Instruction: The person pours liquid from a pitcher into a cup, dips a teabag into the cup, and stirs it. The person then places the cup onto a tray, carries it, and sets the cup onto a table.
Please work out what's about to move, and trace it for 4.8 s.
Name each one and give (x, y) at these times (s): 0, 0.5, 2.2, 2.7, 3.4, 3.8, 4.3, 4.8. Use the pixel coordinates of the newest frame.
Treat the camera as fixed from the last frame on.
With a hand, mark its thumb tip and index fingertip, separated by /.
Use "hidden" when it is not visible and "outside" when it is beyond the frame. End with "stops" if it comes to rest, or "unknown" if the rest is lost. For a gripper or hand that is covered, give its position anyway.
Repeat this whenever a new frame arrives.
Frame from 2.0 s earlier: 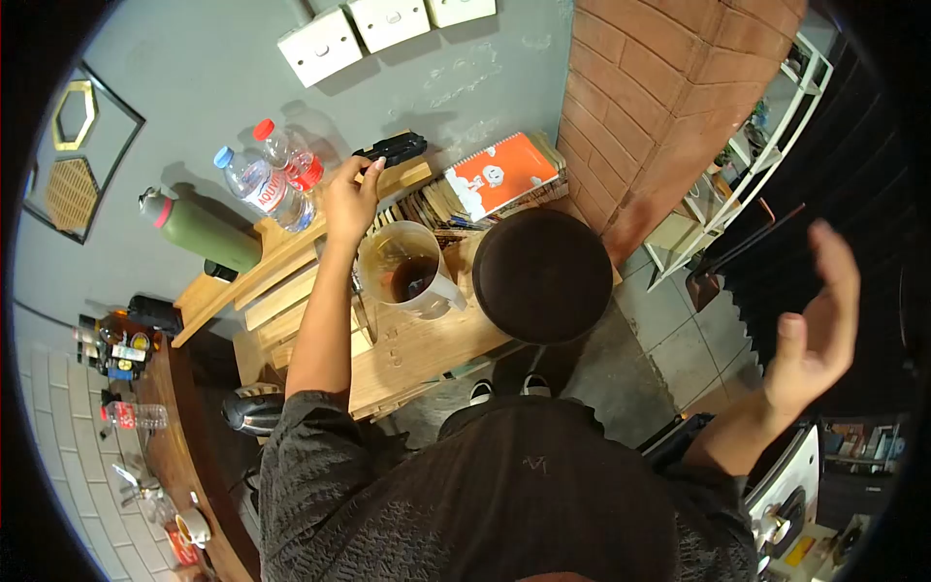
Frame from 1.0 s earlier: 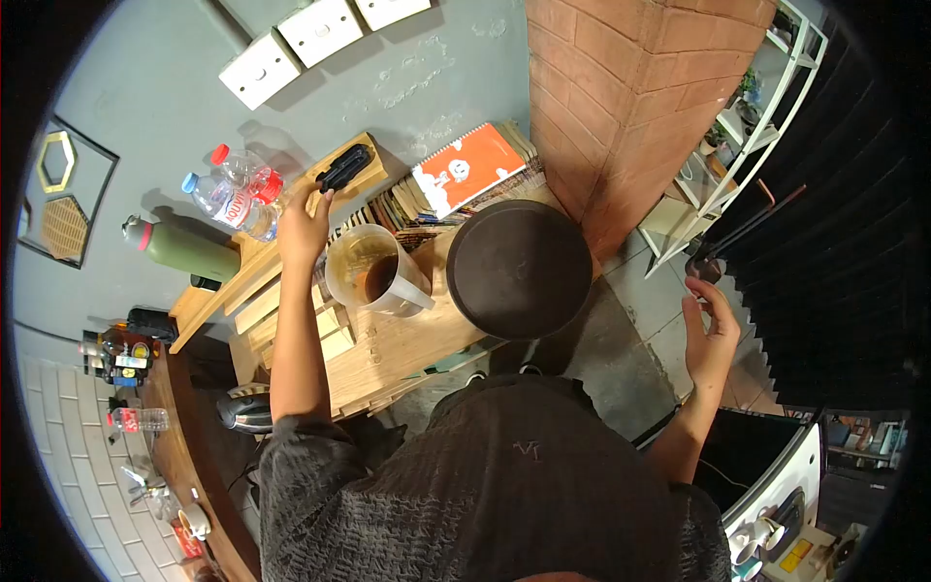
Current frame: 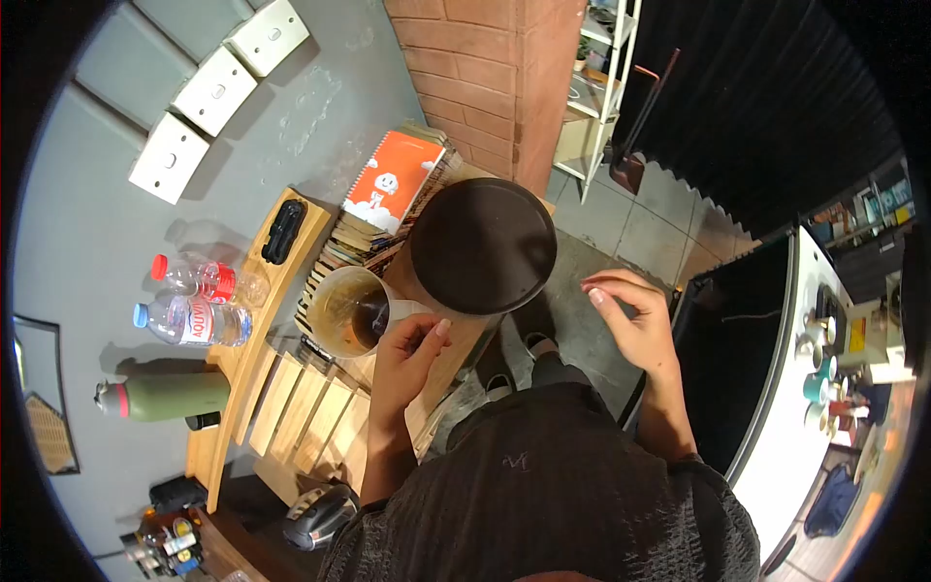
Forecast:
left hand: (443, 325)/(447, 324) (449, 338)/(452, 335) (617, 298)/(617, 295) (606, 302)/(607, 298) (554, 322)/(554, 320) (513, 323)/(515, 322) (506, 318)/(508, 318) (652, 309)/(649, 307)
right hand: (596, 294)/(591, 287) (618, 335)/(614, 327) unknown

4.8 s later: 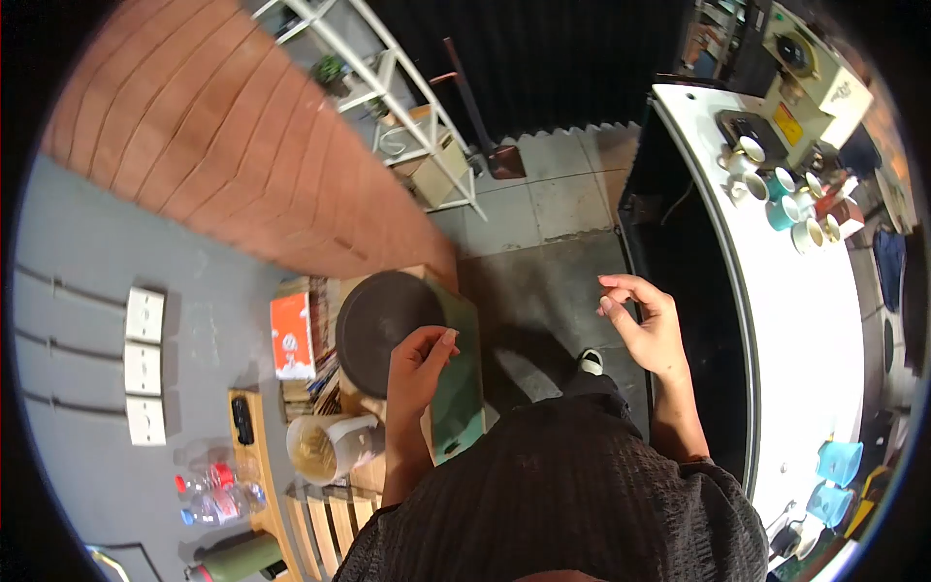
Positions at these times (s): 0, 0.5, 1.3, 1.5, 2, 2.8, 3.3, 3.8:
clear glass server jug: hidden (793, 464) (793, 464) (793, 464) (793, 464) (793, 464) (798, 460) (814, 442)
left hand: (452, 337)/(456, 335) (681, 227)/(679, 229) (784, 223)/(780, 229) (804, 249)/(800, 254) (836, 383)/(830, 384) (789, 522)/(791, 500) (803, 499)/(796, 501) (819, 463)/(807, 472)
right hand: (610, 304)/(606, 283) (781, 273)/(779, 254) (836, 331)/(835, 318) (837, 371)/(841, 360) (808, 515)/(812, 509) outside outside (779, 580)/(783, 576)

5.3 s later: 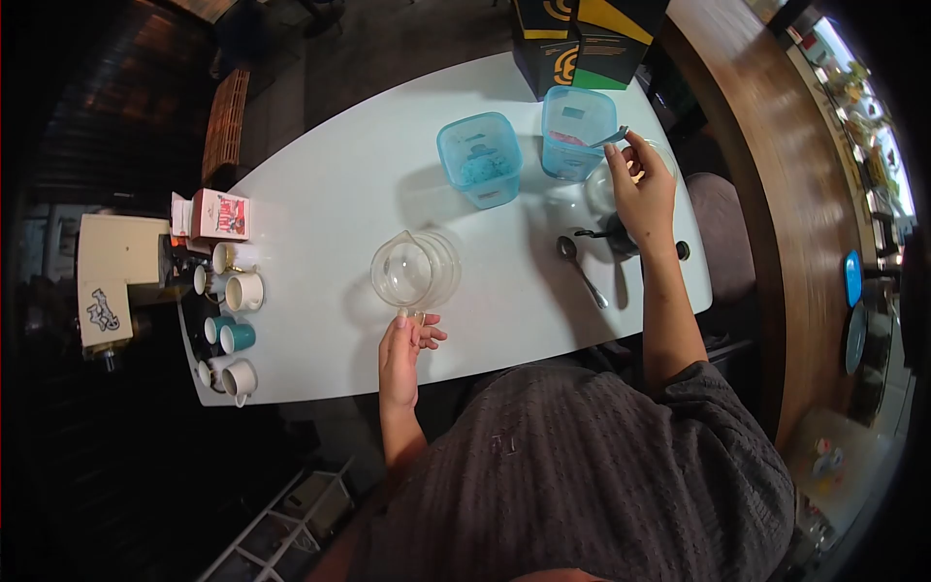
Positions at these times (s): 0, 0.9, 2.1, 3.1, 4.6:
clear glass server jug: (413, 269) (396, 292) (404, 299) (379, 296) (393, 316)
metal scooping spoon: (608, 140) (590, 108) (590, 129) (607, 137) (602, 141)
left hand: (398, 317)/(419, 339) (393, 340)/(417, 349) (397, 350)/(423, 346) (360, 343)/(376, 365) (382, 360)/(401, 377)
right hand: (608, 152)/(621, 133) (580, 110)/(586, 110) (600, 114)/(602, 115) (673, 145)/(667, 139) (646, 133)/(639, 133)

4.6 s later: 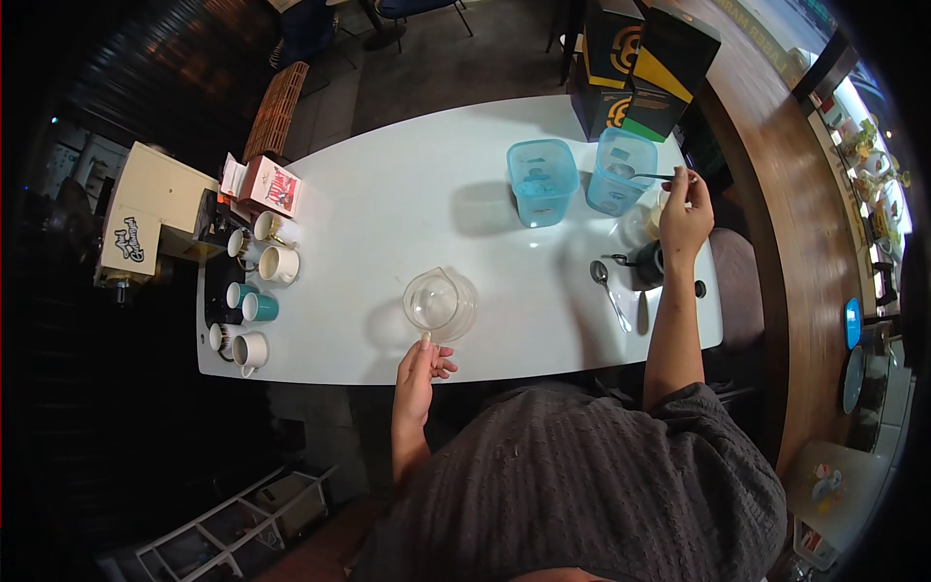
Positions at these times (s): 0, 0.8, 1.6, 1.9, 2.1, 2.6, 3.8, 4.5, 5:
white mug with gold handle: (275, 228) (275, 228) (275, 228) (275, 228) (275, 228) (269, 227) (361, 246) (393, 344) (407, 465)
clear glass server jug: (438, 304) (507, 283) (521, 273) stops
left hand: (423, 340)/(438, 361) (493, 306)/(506, 322) (504, 299)/(515, 306) (438, 316)/(451, 316) (365, 309)/(379, 307) (289, 221)/(280, 239) (337, 275)/(352, 281) (338, 349)/(347, 338) (366, 453)/(368, 454)
right hand: (682, 171)/(676, 172) (681, 202)/(700, 187) (690, 199)/(698, 182) (663, 187)/(665, 176) (608, 185)/(611, 175) (509, 250)/(517, 238) (548, 255)/(552, 240) (371, 369)/(379, 316) (371, 480)/(415, 469)

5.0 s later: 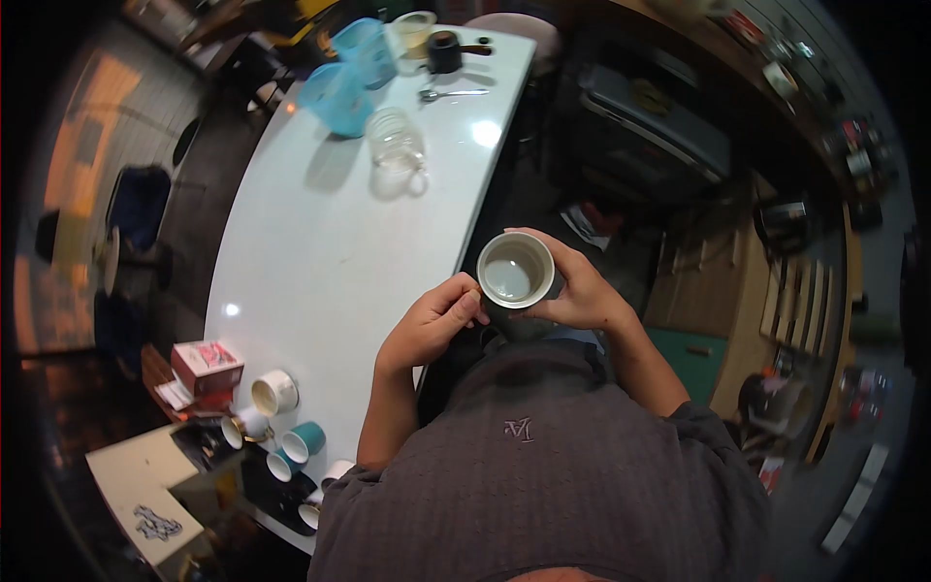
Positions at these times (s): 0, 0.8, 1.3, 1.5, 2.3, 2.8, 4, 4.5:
translucent plastic pitcher: (771, 403) (816, 433) (811, 426) (816, 424) (829, 451) (836, 459) (841, 451) (840, 452)
white mug with gold handle: (515, 272) (738, 390) (763, 401) (781, 371) (816, 365) (814, 396) (811, 397) (809, 402)
left hand: (476, 293)/(483, 307) (739, 408)/(724, 419) (765, 413)/(750, 424) (781, 376)/(767, 387) (816, 356)/(807, 358) (818, 389)/(807, 390) (814, 394)/(803, 397) (811, 400)/(800, 403)
right hand: (519, 315)/(513, 233) (782, 425)/(784, 430) (783, 422)/(779, 421) (794, 436)/(785, 432) (843, 507)/(828, 501) unknown

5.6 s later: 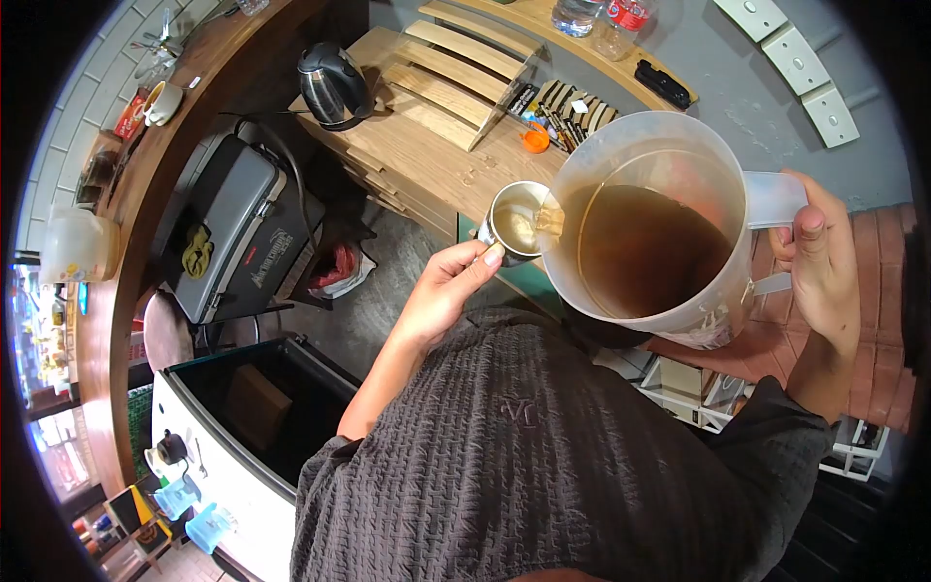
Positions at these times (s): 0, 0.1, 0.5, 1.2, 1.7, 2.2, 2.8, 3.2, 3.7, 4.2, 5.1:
translucent plastic pitcher: (652, 227) (651, 229) (642, 233) (634, 226) (631, 216) (633, 224) (637, 225) (636, 229) (631, 240) (625, 252) (637, 253)
white mug with gold handle: (521, 221) (520, 223) (514, 227) (501, 220) (500, 215) (503, 219) (504, 223) (503, 227) (502, 232) (499, 238) (509, 237)
left hand: (497, 254)/(496, 279) (495, 258)/(496, 281) (490, 260)/(486, 285) (477, 253)/(472, 282) (478, 248)/(470, 279) (480, 255)/(475, 284) (479, 261)/(477, 288) unknown
right hand: (813, 211)/(754, 189) (811, 214)/(753, 192) (807, 219)/(750, 190) (801, 209)/(743, 177) (804, 198)/(746, 194) (794, 201)/(741, 188) (790, 203)/(741, 190) (795, 213)/(748, 201) (790, 218)/(740, 205) (791, 240)/(741, 218) (786, 255)/(742, 196)

